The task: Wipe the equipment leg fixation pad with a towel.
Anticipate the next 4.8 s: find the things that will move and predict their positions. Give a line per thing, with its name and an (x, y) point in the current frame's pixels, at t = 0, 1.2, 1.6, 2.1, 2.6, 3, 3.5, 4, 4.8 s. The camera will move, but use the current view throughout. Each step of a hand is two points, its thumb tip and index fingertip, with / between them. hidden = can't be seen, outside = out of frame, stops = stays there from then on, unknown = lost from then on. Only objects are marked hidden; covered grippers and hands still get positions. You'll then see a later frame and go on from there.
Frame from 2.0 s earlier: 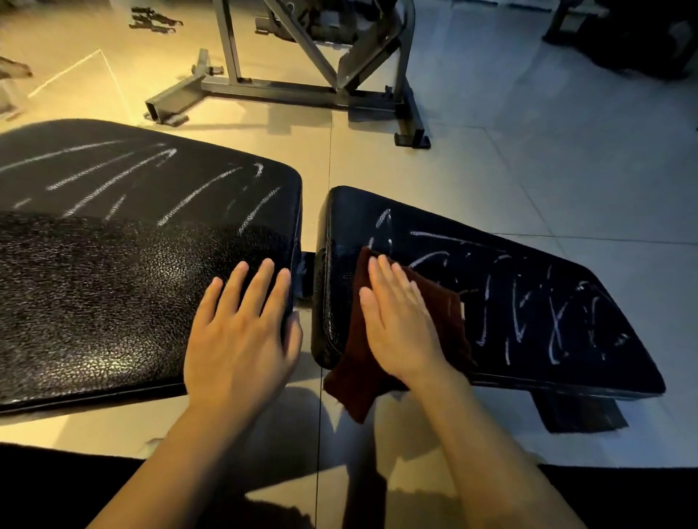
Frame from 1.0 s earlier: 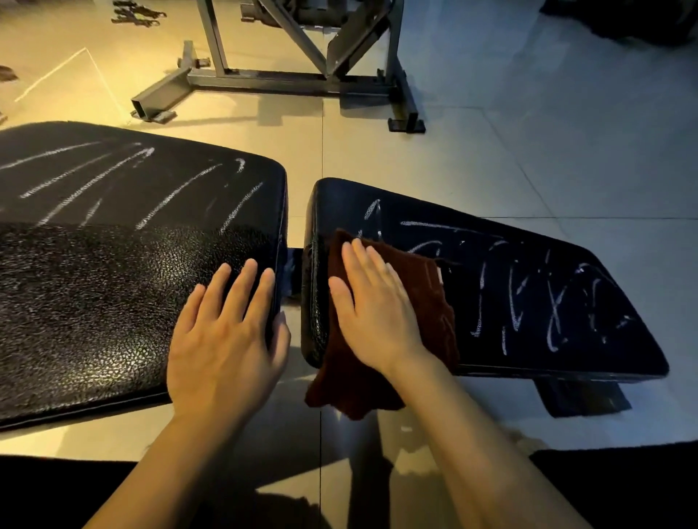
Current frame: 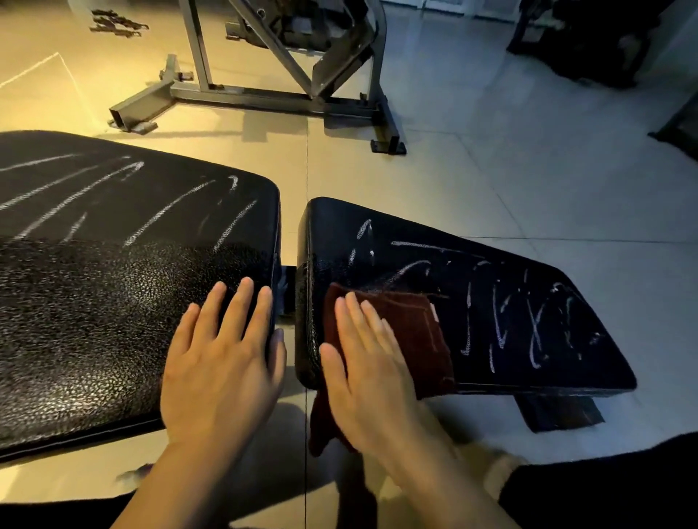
dark red-brown towel: (376, 351) (373, 328) (396, 333) (392, 343) (388, 355) (404, 406) (400, 458) (369, 478) (321, 349)
left hand: (271, 330)/(253, 290) (272, 325)/(252, 289) (273, 326)/(255, 290) (284, 336)/(283, 316) (347, 410)/(330, 400) (347, 415)/(343, 425) (341, 485)/(338, 461) (298, 455)/(277, 466) (271, 302)/(276, 293)
right hand: (327, 336)/(342, 286) (323, 290)/(340, 254) (364, 295)/(383, 266) (379, 312)/(373, 284) (371, 311)/(367, 302) (457, 358)/(473, 335) (490, 377)/(476, 362) (479, 418)/(479, 427) (346, 303)/(370, 269)

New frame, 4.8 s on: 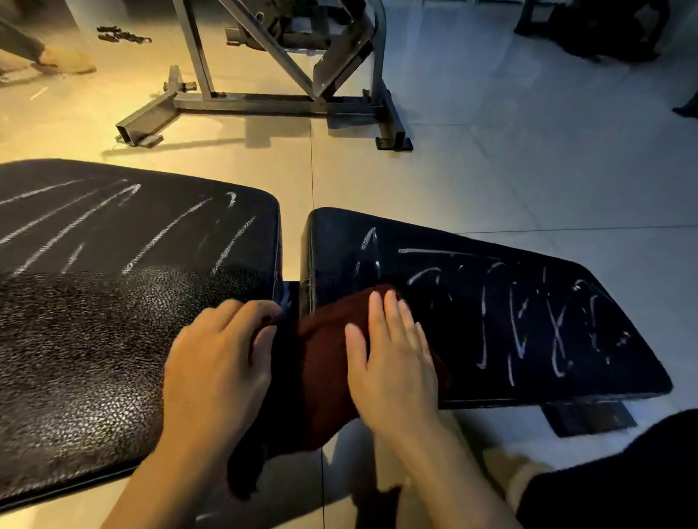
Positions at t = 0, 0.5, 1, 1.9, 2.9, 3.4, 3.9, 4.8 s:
dark red-brown towel: (327, 373) (353, 364) (355, 371) (391, 366) (365, 375) (355, 401) (342, 415) (345, 365)
left hand: (271, 328)/(276, 316) (296, 323)/(290, 316) (300, 324)/(293, 323) (340, 313)/(335, 304) (282, 346)/(284, 343) (260, 417)/(266, 407) (282, 414)/(281, 386) (199, 364)/(199, 327)
right hand: (352, 322)/(376, 282) (372, 307)/(406, 276) (373, 334)/(396, 292) (406, 343)/(436, 306) (385, 331)/(421, 300) (327, 370)/(358, 314) (335, 406)/(365, 346) (298, 326)/(346, 267)

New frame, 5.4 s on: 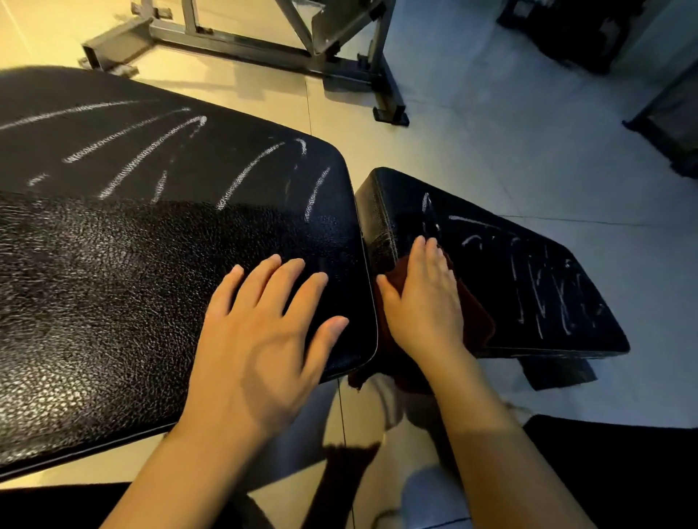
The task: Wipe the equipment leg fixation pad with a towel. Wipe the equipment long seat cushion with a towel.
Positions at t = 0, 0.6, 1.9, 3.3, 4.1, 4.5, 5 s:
dark red-brown towel: (423, 322) (429, 332) (549, 468) (434, 316) (423, 317) (423, 294) (445, 305)
left hand: (333, 315)/(310, 283) (348, 328)/(332, 284) (518, 472)/(499, 401) (444, 276)/(434, 233) (464, 230)/(486, 227) (416, 264)/(422, 232) (396, 248)/(408, 219)
right hand: (380, 271)/(425, 229) (389, 288)/(436, 251) (638, 418)/(600, 389) (476, 336)/(464, 352) (455, 299)/(454, 294) (440, 277)/(441, 249) (461, 269)/(481, 257)

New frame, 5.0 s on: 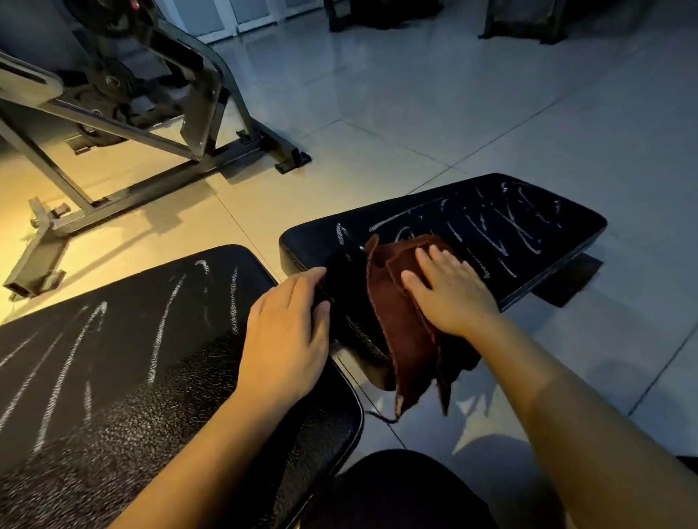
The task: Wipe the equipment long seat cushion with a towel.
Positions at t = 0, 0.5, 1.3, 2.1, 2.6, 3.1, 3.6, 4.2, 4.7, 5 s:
dark red-brown towel: (414, 308) (377, 325) (379, 322) (368, 336) (395, 337) (402, 348) (424, 428) (396, 346) (421, 338) (407, 347)
left hand: (325, 304)/(322, 269) (327, 291)/(334, 259) (353, 309)/(338, 318) (284, 314)/(307, 311) (377, 261)/(389, 250) (370, 254)/(375, 246) (344, 292)/(362, 286) (385, 276)/(395, 259) (428, 333)/(444, 300) (433, 329)/(431, 275)
right hand: (403, 272)/(416, 246) (376, 291)/(379, 257) (382, 324)/(363, 283) (385, 254)/(359, 252) (471, 334)/(471, 324) (487, 380)/(505, 391) (536, 478)/(525, 490) (468, 331)/(490, 334) (457, 342)/(493, 325) (445, 360)/(472, 337)

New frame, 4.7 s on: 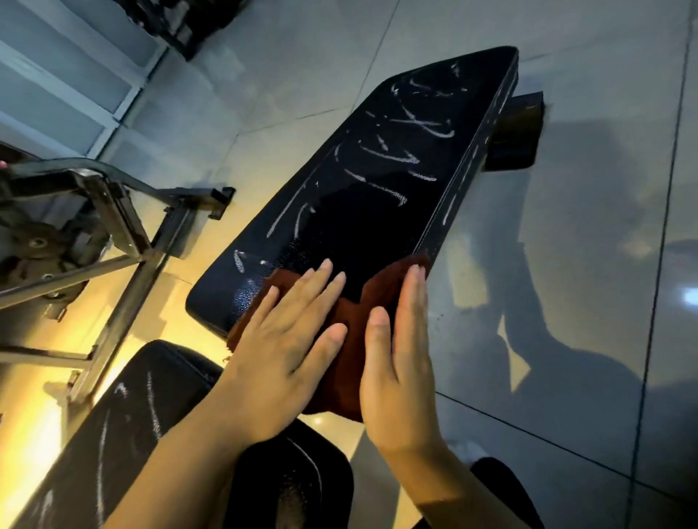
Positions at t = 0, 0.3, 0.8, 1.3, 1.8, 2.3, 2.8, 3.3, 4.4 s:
dark red-brown towel: (340, 333) (335, 351) (347, 349) (359, 317) (375, 281) (391, 251) (399, 236) (396, 242) (397, 245)
left hand: (340, 325)/(351, 269) (347, 314)/(322, 250) (332, 337)/(339, 296) (374, 268)/(382, 242) (397, 250)/(383, 208) (405, 218)/(395, 184) (413, 214)/(399, 181) (409, 214)/(399, 180) (400, 208)/(376, 184)
right hand: (378, 313)/(416, 260) (378, 342)/(403, 289) (388, 304)/(411, 265) (416, 250)/(434, 225) (430, 217)/(451, 203) (441, 194)/(462, 180) (459, 164)/(468, 163) (461, 167)/(467, 167) (450, 194)/(464, 173)

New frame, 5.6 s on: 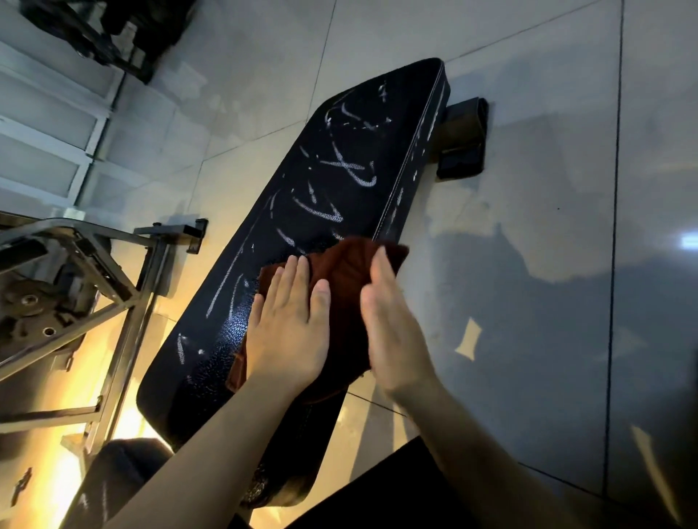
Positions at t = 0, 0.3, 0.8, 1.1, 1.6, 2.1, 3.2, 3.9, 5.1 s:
dark red-brown towel: (325, 316) (328, 310) (323, 319) (323, 320) (336, 284) (338, 271) (334, 283) (332, 292) (344, 419)
left hand: (319, 279)/(302, 249) (320, 277)/(302, 248) (319, 275)/(304, 248) (320, 276)/(303, 247) (332, 254)/(310, 231) (343, 259)/(327, 223) (345, 257)/(334, 224) (344, 268)/(317, 230) (304, 465)/(294, 384)
right hand: (365, 284)/(373, 244) (376, 252)/(384, 221) (359, 278)/(374, 239) (349, 306)/(362, 263) (381, 212)/(395, 186) (389, 194)/(397, 175) (390, 242)/(405, 212) (378, 276)/(383, 249) (405, 353)/(417, 325)

